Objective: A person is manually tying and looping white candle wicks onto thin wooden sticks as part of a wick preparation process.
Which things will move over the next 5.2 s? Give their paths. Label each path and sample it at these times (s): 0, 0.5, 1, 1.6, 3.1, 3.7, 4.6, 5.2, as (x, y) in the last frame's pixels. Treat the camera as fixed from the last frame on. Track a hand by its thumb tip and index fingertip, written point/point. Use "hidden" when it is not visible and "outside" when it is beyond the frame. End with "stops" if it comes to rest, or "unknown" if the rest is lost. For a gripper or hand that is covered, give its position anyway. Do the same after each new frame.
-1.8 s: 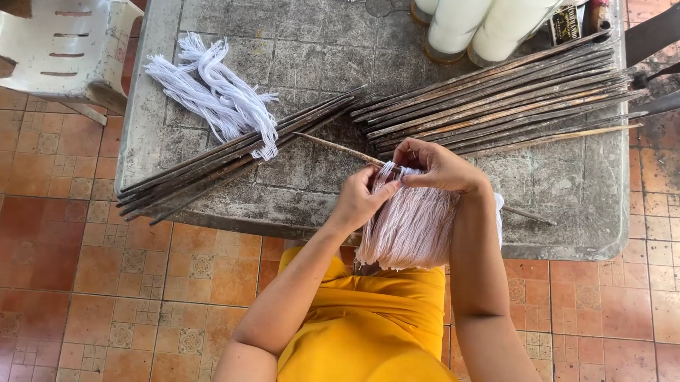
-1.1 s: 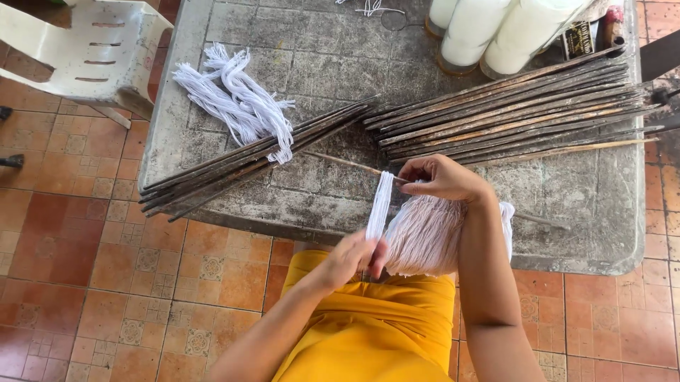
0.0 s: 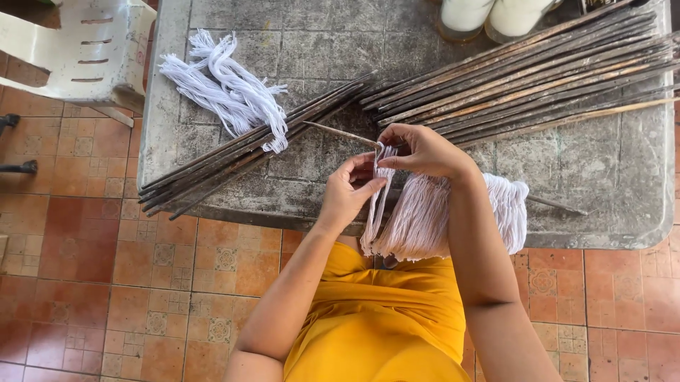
left hand: (387, 182)/(374, 156) (382, 171)/(379, 157) (383, 172)/(376, 165) (380, 172)/(376, 168) (387, 179)/(382, 165) (376, 174)/(375, 162) (385, 174)/(383, 170) (389, 168)/(386, 166)
right hand: (377, 164)/(377, 145) (384, 167)/(382, 145) (387, 161)/(386, 142) (390, 163)/(386, 140) (383, 165)/(381, 145) (384, 164)/(381, 140) (391, 165)/(387, 135) (392, 165)/(386, 137)

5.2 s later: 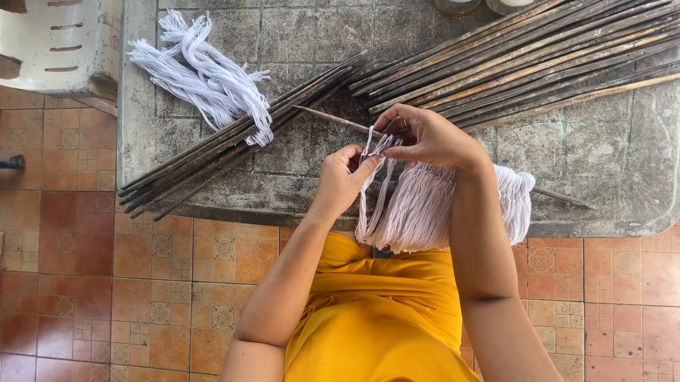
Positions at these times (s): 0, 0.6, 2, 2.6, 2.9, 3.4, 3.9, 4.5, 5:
small bunch of white wicks: (370, 188) (369, 188) (371, 185) (372, 184) (371, 184) (370, 186) (368, 185) (359, 189) (355, 193)
left hand: (380, 161)/(378, 158) (370, 164)/(368, 159) (389, 167)/(384, 167) (391, 168)/(384, 167) (381, 167)/(376, 165) (396, 166)/(388, 156) (395, 162)/(391, 160) (360, 164)/(360, 156) (328, 131)/(340, 116)
right hand: (382, 159)/(376, 127) (388, 157)/(381, 131) (393, 157)/(386, 128) (391, 156)/(385, 127) (392, 155)/(385, 127) (390, 156)/(384, 128) (392, 158)/(385, 129) (391, 162)/(388, 145) (407, 183)/(400, 150)

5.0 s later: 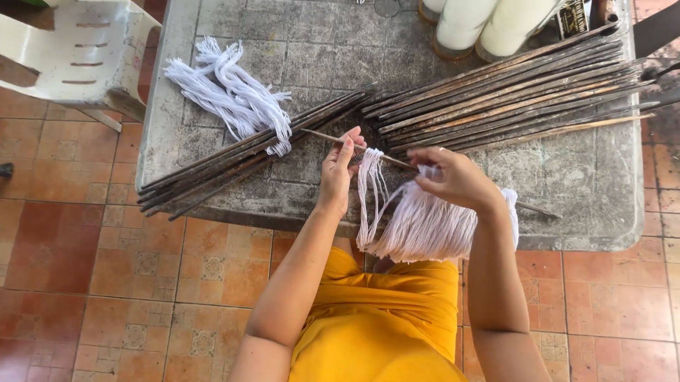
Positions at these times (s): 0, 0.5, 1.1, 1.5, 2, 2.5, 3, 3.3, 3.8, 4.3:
wooden stick loaded with white wicks: (436, 207) (434, 211) (435, 206) (438, 209) (465, 212) (455, 212) (437, 211) (430, 211) (428, 211) (413, 214)
thin light-brown wooden stick: (526, 136) (526, 136) (526, 136) (526, 136) (521, 134) (497, 40) (276, 206) (211, 224) (222, 216) (334, 192)
small bunch of white wicks: (369, 196) (373, 191) (364, 199) (363, 205) (364, 189) (364, 209) (368, 204) (369, 203) (369, 204) (356, 212)
left hand: (348, 140)/(357, 131) (362, 220)/(379, 227) (362, 185)/(359, 169) (446, 152)/(446, 145) (507, 141)/(502, 138) (477, 75)/(499, 40) (268, 216)/(276, 187) (251, 211)/(250, 206) (262, 206)/(260, 204) (337, 193)/(329, 171)
right hand: (416, 188)/(410, 160) (392, 150)/(391, 163) (374, 159)/(378, 156) (378, 175)/(374, 163) (372, 181)/(368, 163) (377, 182)/(370, 164) (386, 181)/(384, 162) (387, 183)/(385, 171) (386, 184)/(382, 170) (347, 191)/(331, 184)

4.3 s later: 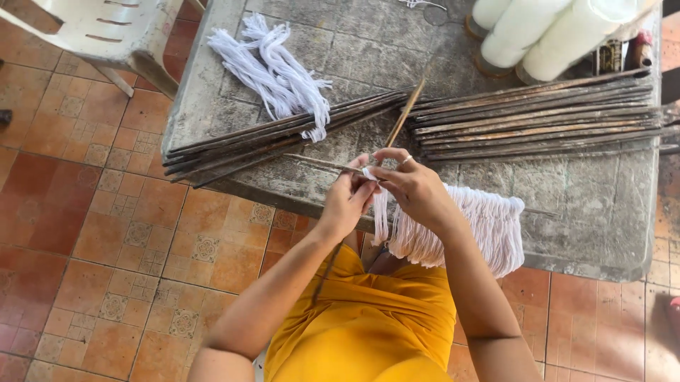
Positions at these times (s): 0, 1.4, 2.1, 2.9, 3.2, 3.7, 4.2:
wooden stick loaded with white wicks: (446, 214) (438, 213) (439, 214) (464, 219) (463, 232) (491, 275) (475, 217)
thin light-brown wooden stick: (367, 183) (295, 124) stops
small bunch of white wicks: (379, 207) (297, 80) stops
left hand: (373, 183)/(366, 161) (326, 125)/(321, 108) (403, 174)/(403, 161) (401, 178)/(394, 167) (414, 203)/(416, 196) (429, 268)/(424, 253) (447, 188)/(445, 183)
right hand: (383, 183)/(368, 174) (396, 174)/(391, 163) (402, 178)/(401, 168) (545, 230)/(552, 219) (535, 251)/(541, 235) (568, 306)/(570, 286) (529, 216)/(532, 208)

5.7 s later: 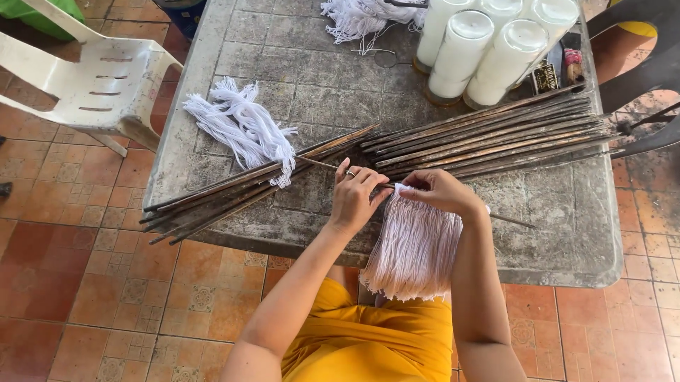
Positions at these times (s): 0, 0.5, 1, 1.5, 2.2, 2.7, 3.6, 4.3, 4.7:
wooden stick loaded with white wicks: (420, 228) (428, 226) (429, 230) (430, 229) (431, 236) (429, 233) (430, 231) (429, 230) (422, 236)
left hand: (392, 190)/(386, 181) (406, 200)/(400, 194) (403, 208)/(401, 204) (391, 202)/(391, 195) (356, 312)/(362, 328) (381, 203)/(378, 184) (387, 206)/(383, 186) (383, 207)/(381, 205) (393, 208)/(387, 191)
right hand: (400, 197)/(399, 190) (409, 194)/(408, 182) (406, 202)/(407, 189) (415, 203)/(409, 188) (412, 204)/(393, 186) (368, 197)/(373, 187) (382, 196)/(379, 180) (379, 193)/(378, 183) (368, 184)/(369, 177)

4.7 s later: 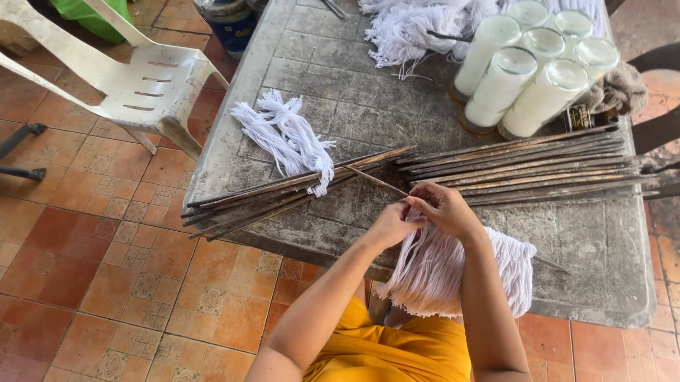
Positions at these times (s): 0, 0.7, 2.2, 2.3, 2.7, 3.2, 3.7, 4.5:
wooden stick loaded with white wicks: (457, 257) (460, 256) (466, 258) (466, 259) (463, 259) (464, 262) (466, 260) (474, 260)
left hand: (429, 227)/(423, 210) (416, 227)/(416, 212) (402, 193)/(409, 187) (402, 192)/(410, 187) (403, 195)/(411, 190) (418, 207)/(412, 193) (420, 224)/(421, 226) (390, 240)/(383, 242)
right hand: (408, 201)/(409, 195) (419, 208)/(421, 200) (445, 230)/(441, 211) (432, 225)/(431, 205) (422, 221)/(419, 206) (427, 210)/(420, 205) (421, 199)/(420, 200) (421, 209)/(420, 205)

